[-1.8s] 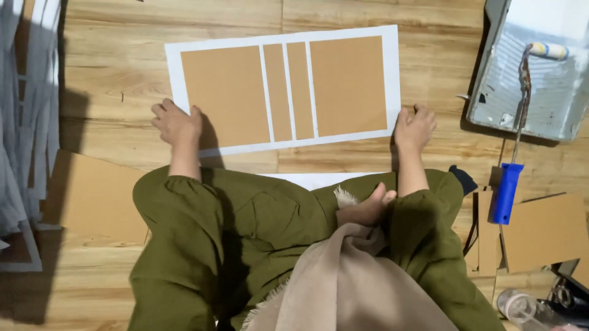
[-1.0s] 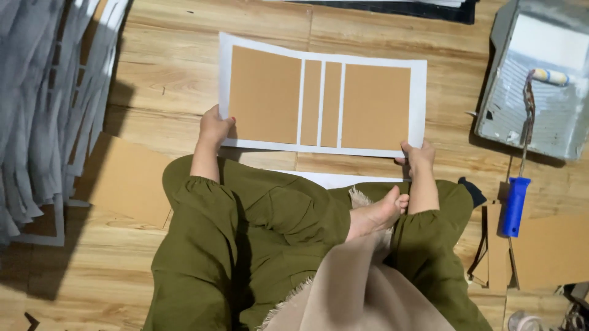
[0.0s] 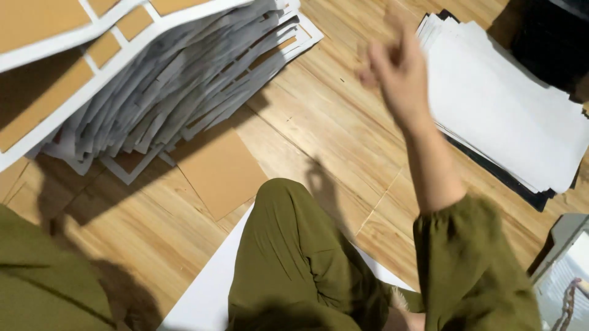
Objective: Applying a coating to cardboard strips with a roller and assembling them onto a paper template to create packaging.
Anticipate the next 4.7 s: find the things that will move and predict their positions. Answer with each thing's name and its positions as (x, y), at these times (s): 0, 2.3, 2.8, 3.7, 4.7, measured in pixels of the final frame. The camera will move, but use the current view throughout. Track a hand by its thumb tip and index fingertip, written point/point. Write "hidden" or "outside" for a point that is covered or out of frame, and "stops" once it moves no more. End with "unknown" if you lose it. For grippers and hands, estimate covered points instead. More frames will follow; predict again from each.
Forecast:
thin stack of cardboard sheets: (216, 167) (216, 167) (217, 129) (440, 193) (422, 190)
thin stack of cardboard sheets: hidden (468, 239) (425, 186) (415, 193) hidden
right hand: (378, 51)/(399, 15) (479, 245)/(475, 241) (441, 237)/(445, 234) (453, 229)/(481, 228) (436, 229)/(448, 221)

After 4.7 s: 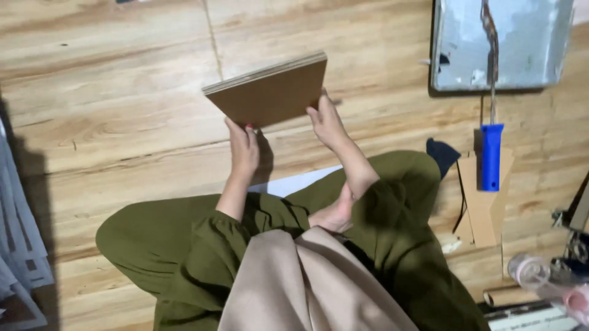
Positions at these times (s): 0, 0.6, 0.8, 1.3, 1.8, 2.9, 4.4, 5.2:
thick stack of cardboard sheets: (583, 210) (583, 210) (583, 210) (583, 210) (583, 210) (297, 68) (284, 110) (267, 105)
left hand: (248, 127)/(231, 111) (257, 137)/(228, 112) (261, 139)/(242, 113) (267, 137)/(249, 114) (263, 138)/(245, 114) (250, 135)/(237, 113) (251, 144)/(236, 115) (249, 139)/(246, 143)
right hand: (311, 113)/(313, 95) (315, 115)/(323, 82) (318, 117)/(322, 92) outside outside (370, 117)/(372, 99) (307, 130)/(313, 93) (320, 132)/(307, 96)

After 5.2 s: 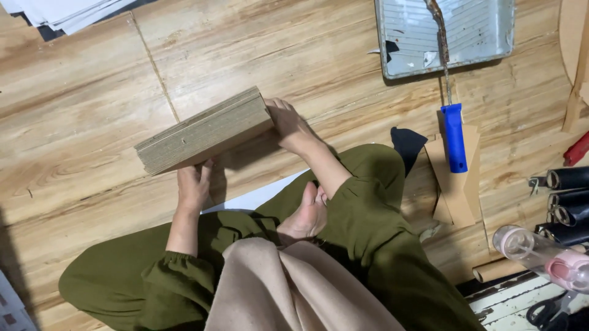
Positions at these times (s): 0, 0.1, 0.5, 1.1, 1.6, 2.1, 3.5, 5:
thick stack of cardboard sheets: (204, 131) (205, 125) (213, 103) (219, 109) (216, 97) (224, 94) stops
bundle of cardboard strips: (455, 182) (455, 182) (455, 182) (455, 182) (455, 182) (455, 182) (526, 119) (187, 132)
left hand: (210, 158)/(207, 162) (214, 161)/(207, 157) (216, 164)/(187, 139) (235, 167)/(199, 138) (235, 162)/(200, 134) (207, 152)/(206, 161) (233, 170)/(229, 151) (198, 146)/(198, 142)
right hand: (281, 138)/(261, 105) (274, 132)/(262, 100) (273, 140)/(279, 101) (279, 148)/(275, 104) (282, 138)/(282, 98) (498, 165)/(521, 162) (510, 151)/(548, 134) (213, 182)/(203, 149)

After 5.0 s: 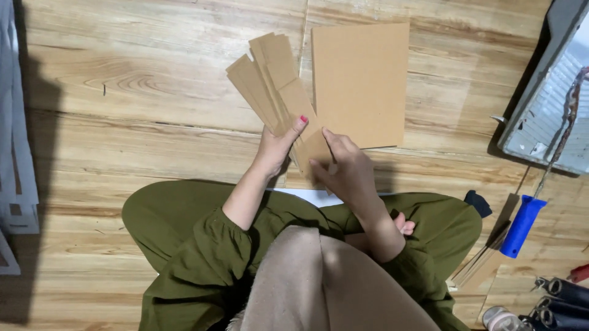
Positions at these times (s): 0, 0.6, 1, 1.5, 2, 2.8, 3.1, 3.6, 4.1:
bundle of cardboard strips: (271, 92) (262, 85) (267, 89) (268, 90) (262, 88) (288, 92) (291, 93) (274, 85) (272, 85)
cardboard strip: (306, 124) (336, 84) (331, 86) stops
cardboard strip: hidden (292, 103) (294, 106) (296, 108) (395, 74) (357, 87) (355, 86) stops
cardboard strip: hidden hidden hidden hidden hidden hidden hidden (293, 91) (315, 86)
left hand: (306, 120)/(295, 113) (298, 114)/(277, 105) (303, 116)/(282, 106) (306, 118)/(287, 106) (295, 106)/(293, 97) (313, 124)/(305, 108) (313, 126)/(308, 110) (298, 115)/(293, 104) (308, 115)/(303, 100)
right hand: (313, 163)/(323, 128) (349, 102)/(351, 84) (348, 102)/(347, 86) (332, 112)/(342, 97) (387, 101)/(393, 96) (347, 109)/(370, 82) (345, 109)/(368, 81) (327, 112)/(340, 96) (323, 134)/(328, 112)

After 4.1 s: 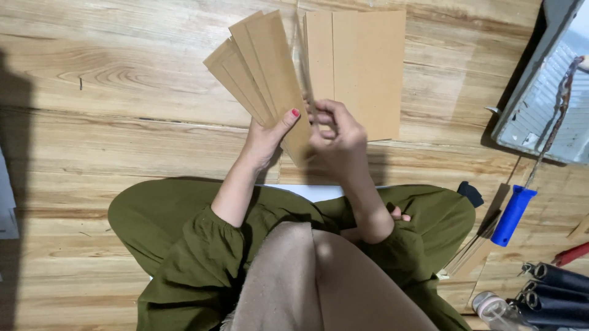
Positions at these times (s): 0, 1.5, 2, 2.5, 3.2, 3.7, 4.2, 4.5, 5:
bundle of cardboard strips: (262, 78) (267, 82) (260, 84) (260, 85) (263, 85) (262, 85) (291, 128) (347, 166) (525, 176)
cardboard strip: (306, 78) (371, 70) stops
cardboard strip: (281, 83) (307, 86) (406, 73) (394, 73) (390, 74) (390, 72) (393, 63) stops
left hand: (301, 109)/(294, 93) (311, 118)/(296, 102) (277, 97)/(292, 88) (278, 100)/(292, 90) (278, 101)/(292, 91) (279, 99)/(292, 90) (337, 151)/(330, 118) (419, 217)/(417, 183) (313, 156)/(300, 121)
right hand: (316, 129)/(321, 106) (321, 119)/(325, 112) (415, 95)/(422, 88) (383, 95)/(393, 93) (380, 96)/(401, 80) (389, 94)/(404, 76) (323, 185)/(343, 143) (370, 209)/(393, 175) (510, 203)/(535, 200)

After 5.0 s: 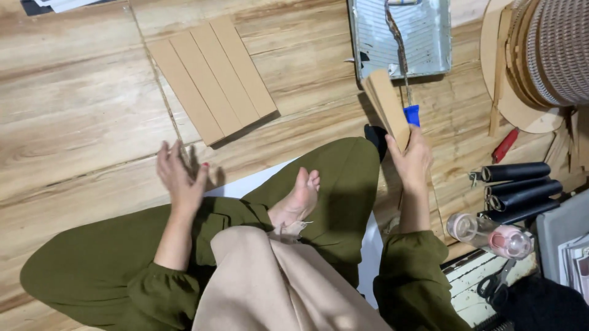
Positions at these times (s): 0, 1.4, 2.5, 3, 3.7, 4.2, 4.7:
bundle of cardboard strips: (390, 112) (367, 131) stops
paint roller with blue handle: (406, 78) (402, 53) (410, 49) (401, 60) (408, 91) (303, 141) (301, 163)
left hand: (209, 166)/(181, 141) (217, 154)/(199, 144) (217, 154)/(203, 145) (217, 153)/(203, 145) (217, 153)/(203, 149) (220, 153)/(207, 150) (225, 154)/(217, 150)
right hand: (385, 138)/(405, 127) (400, 112)/(412, 81) (404, 58)/(406, 36) (396, 75)/(398, 52) (407, 102)/(405, 79) (321, 169)/(303, 142) (324, 193)/(303, 169)

